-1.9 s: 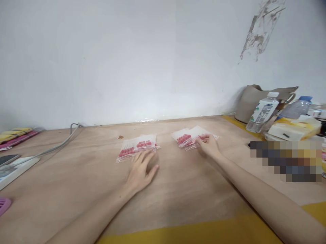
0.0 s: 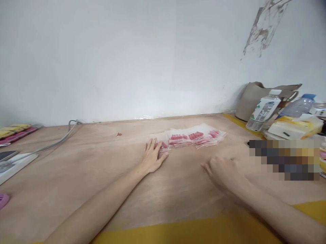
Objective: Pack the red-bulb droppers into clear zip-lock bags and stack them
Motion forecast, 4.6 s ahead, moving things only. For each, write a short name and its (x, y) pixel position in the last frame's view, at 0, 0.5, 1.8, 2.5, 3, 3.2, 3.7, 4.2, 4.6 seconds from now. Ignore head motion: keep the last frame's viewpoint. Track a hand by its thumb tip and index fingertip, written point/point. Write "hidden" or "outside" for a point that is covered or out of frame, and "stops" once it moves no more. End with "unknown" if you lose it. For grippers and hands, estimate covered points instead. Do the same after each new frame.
clear zip bag of red-bulb droppers: (159, 142) (158, 141) (160, 141) (159, 140) (159, 142) (160, 142) (160, 142) (121, 145) (123, 144)
clear zip bag of red-bulb droppers: (178, 138) (178, 138) (178, 138) (178, 138) (178, 138) (178, 138) (181, 136) (170, 139) (164, 140)
left hand: (168, 154)/(163, 142) (162, 156)/(161, 145) (168, 149)/(169, 149) (168, 147)/(168, 150) (154, 151)/(153, 153) (153, 151)/(151, 154) (164, 156)/(165, 146) (135, 152)/(134, 145) (160, 153)/(163, 148)
right hand: (200, 162)/(209, 166) (175, 148)/(174, 143) (172, 147)/(172, 149) (170, 147)/(172, 149) (171, 147)/(172, 150) (171, 148)/(173, 150) (178, 143)/(181, 134) (169, 147)/(164, 146) (174, 146)/(173, 146)

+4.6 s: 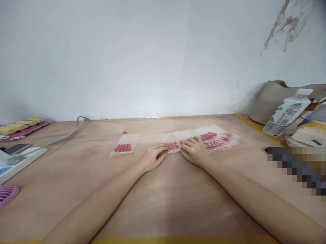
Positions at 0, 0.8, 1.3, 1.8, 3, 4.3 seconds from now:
clear zip bag of red-bulb droppers: (171, 142) (166, 142) (165, 142) (166, 144) hidden (129, 142)
clear zip bag of red-bulb droppers: hidden (184, 138) (184, 138) (184, 138) (186, 138) (168, 143)
left hand: (166, 154)/(170, 149) (171, 154)/(172, 151) (172, 152)/(171, 154) (162, 154)/(162, 155) unknown
right hand: (182, 147)/(180, 148) (177, 150)/(177, 152) (174, 152)/(174, 153) (179, 151)/(180, 154) (191, 143)/(184, 140) (181, 151)/(181, 153)

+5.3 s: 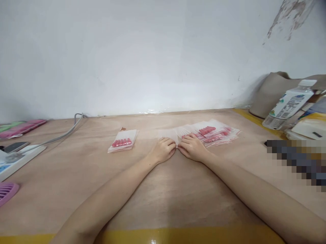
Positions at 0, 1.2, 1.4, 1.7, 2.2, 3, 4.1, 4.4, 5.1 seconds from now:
clear zip bag of red-bulb droppers: (168, 138) (168, 139) (168, 140) (168, 141) (136, 126) (127, 136) stops
clear zip bag of red-bulb droppers: (186, 134) (186, 134) (186, 134) (186, 134) (185, 135) (171, 138) stops
left hand: (176, 147)/(176, 148) (161, 148)/(158, 151) (161, 148)/(156, 151) (161, 150)/(163, 142) (133, 127)/(136, 125) (167, 154)/(173, 145) (179, 146)/(179, 147) (179, 145)/(177, 148) (164, 147)/(162, 148)
right hand: (179, 146)/(180, 148) (180, 146)/(182, 149) (180, 146)/(182, 149) (184, 148)/(181, 138) (185, 147)/(179, 140) (186, 146)/(183, 145) (183, 144)/(184, 147) stops

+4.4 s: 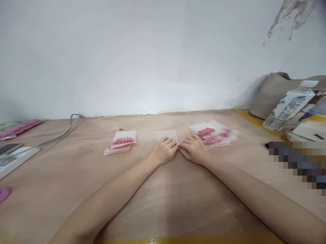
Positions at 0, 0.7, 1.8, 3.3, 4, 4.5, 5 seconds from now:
clear zip bag of red-bulb droppers: (167, 139) (168, 141) (146, 129) (130, 142) stops
clear zip bag of red-bulb droppers: (204, 131) (204, 131) (202, 133) (168, 139) stops
left hand: (177, 147)/(176, 150) (162, 149)/(161, 151) (138, 132)/(141, 129) (162, 150)/(164, 151) (167, 150)/(171, 148) (176, 148)/(176, 150) (167, 148)/(166, 150)
right hand: (180, 147)/(180, 148) (180, 147)/(182, 150) (198, 136)/(201, 129) (183, 147)/(179, 146) (180, 147)/(181, 149) stops

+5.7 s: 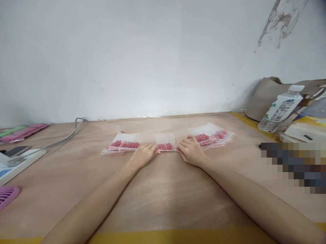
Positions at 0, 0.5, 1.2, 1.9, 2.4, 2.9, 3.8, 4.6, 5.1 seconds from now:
clear zip bag of red-bulb droppers: (166, 143) (166, 144) (131, 139) (131, 141) (131, 141) (131, 141) (131, 141) hidden hidden
clear zip bag of red-bulb droppers: (199, 135) (198, 135) (182, 137) (169, 140) (169, 141) (170, 141) (177, 143) (148, 133) (132, 142)
clear zip bag of red-bulb droppers: hidden hidden hidden (207, 135) (207, 135) (207, 135) (207, 135) (205, 136) (175, 140)
left hand: (161, 151)/(155, 153) (162, 155)/(163, 144) (130, 144)/(133, 144) (165, 153)/(169, 146) (168, 154)/(169, 147) (176, 149)/(175, 151) (146, 149)/(145, 153) (144, 139)/(150, 136) (137, 153)/(140, 145)
right hand: (178, 148)/(180, 151) (184, 151)/(182, 139) (183, 145)/(176, 142) (181, 146)/(181, 148) (180, 148)/(182, 152) (179, 148)/(180, 150) (187, 144)/(189, 148) (197, 141)/(199, 137) (169, 148)/(171, 146)

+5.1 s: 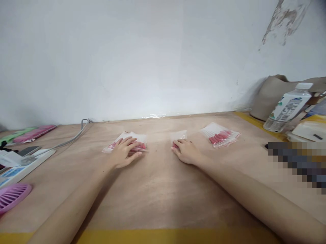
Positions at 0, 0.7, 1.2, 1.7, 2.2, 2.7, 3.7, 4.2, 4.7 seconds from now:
clear zip bag of red-bulb droppers: (179, 140) (175, 141) (174, 142) (174, 141) (173, 141) (171, 141) (169, 143) (145, 140) (151, 140)
clear zip bag of red-bulb droppers: (215, 134) (215, 134) (215, 134) (215, 134) (215, 134) (215, 134) (213, 133) (190, 139) (171, 141)
left hand: (141, 153)/(144, 144) (171, 157)/(176, 149) (169, 154)/(173, 150) (169, 154)/(173, 148) (179, 148)/(180, 150) (174, 149)/(173, 152) (162, 147)/(163, 148) (145, 141)/(144, 139) (169, 156)/(171, 147)
right hand: (173, 148)/(175, 146) (182, 153)/(181, 141) (188, 149)/(183, 149) (187, 147)/(186, 150) (181, 147)/(181, 149) (183, 147)/(183, 150) (194, 140)/(195, 135) (183, 145)/(188, 141) (183, 151)/(179, 144)

